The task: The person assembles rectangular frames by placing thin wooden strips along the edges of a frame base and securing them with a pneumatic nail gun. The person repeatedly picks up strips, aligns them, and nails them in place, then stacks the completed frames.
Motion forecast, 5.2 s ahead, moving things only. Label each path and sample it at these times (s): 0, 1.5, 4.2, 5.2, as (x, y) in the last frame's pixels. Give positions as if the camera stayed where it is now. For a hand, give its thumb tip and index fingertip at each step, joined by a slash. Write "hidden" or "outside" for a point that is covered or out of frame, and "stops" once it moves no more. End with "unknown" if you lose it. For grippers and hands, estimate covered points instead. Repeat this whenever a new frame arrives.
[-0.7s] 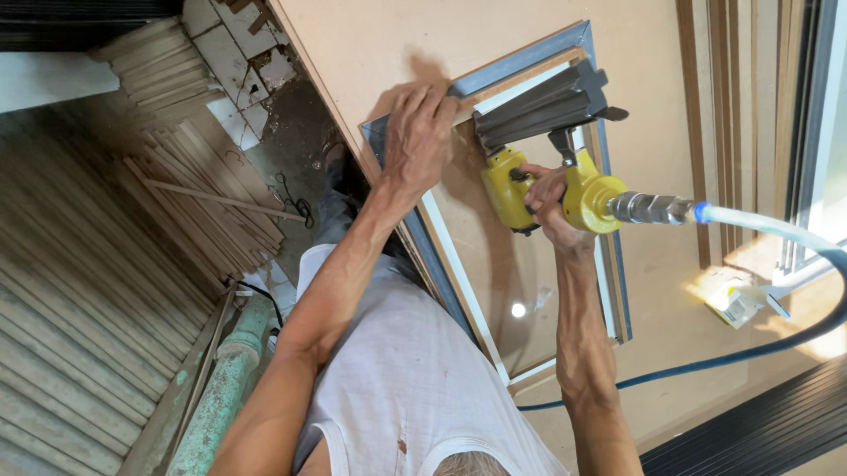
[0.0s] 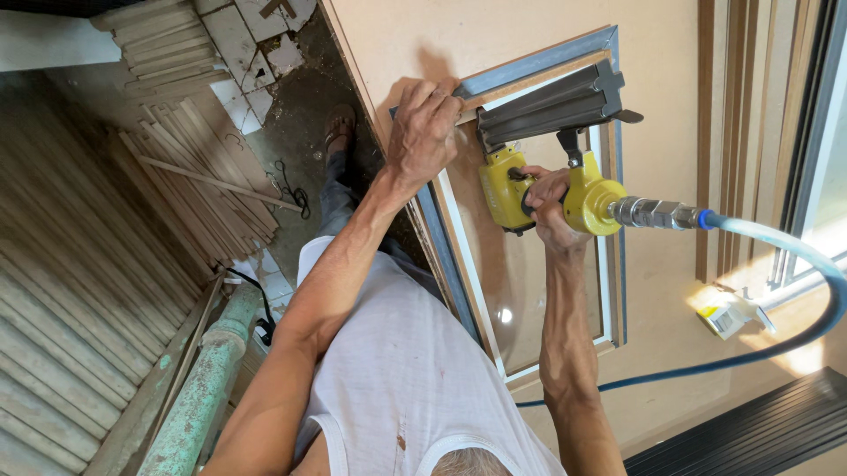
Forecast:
yellow pneumatic nail gun: (549, 181) (580, 416) stops
gray glazed frame with wooden strips attached: (516, 231) (592, 252) hidden hidden
gray glazed frame with white inner border: (826, 165) (826, 165) (826, 165) outside
left hand: (447, 111)/(456, 107) (526, 160)/(581, 84) unknown
right hand: (545, 203)/(551, 203) (521, 339)/(519, 311) (727, 161)/(728, 148) (774, 263)/(778, 271)

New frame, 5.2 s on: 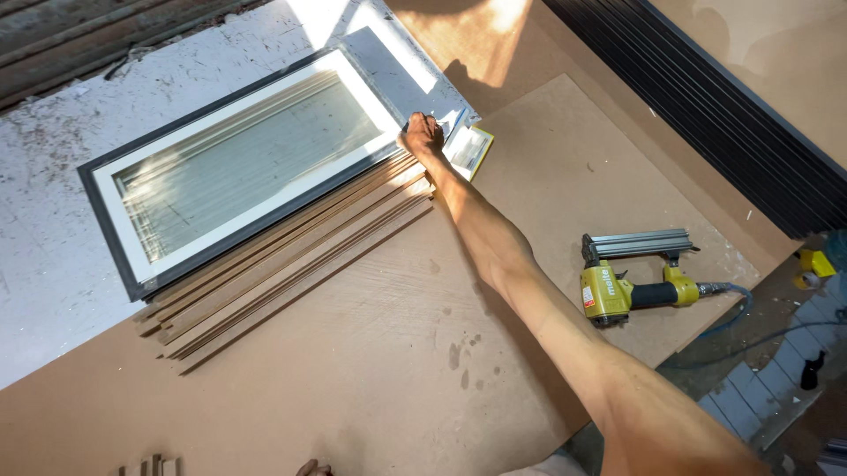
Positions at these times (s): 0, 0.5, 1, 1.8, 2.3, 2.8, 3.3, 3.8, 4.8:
yellow pneumatic nail gun: (633, 284) (633, 284) (633, 284) (633, 284) (628, 281) (641, 274) (602, 275) (597, 288) (591, 278)
gray glazed frame with white inner border: (245, 165) (237, 200) (318, 334) (398, 403) stops
long thin wooden strip: (308, 287) (308, 287) (308, 287) (308, 287) (308, 287) (319, 285) (328, 319) (354, 350) (372, 339)
left hand: (305, 428)/(297, 429) (297, 411)/(291, 407) unknown
right hand: (401, 136)/(409, 125) (391, 202)/(386, 193) (491, 382)/(464, 339) (593, 332)/(588, 321) (653, 276)/(649, 275) (656, 257)/(664, 255) (622, 255)/(632, 248) (610, 263)/(619, 259) (619, 246)/(631, 239)

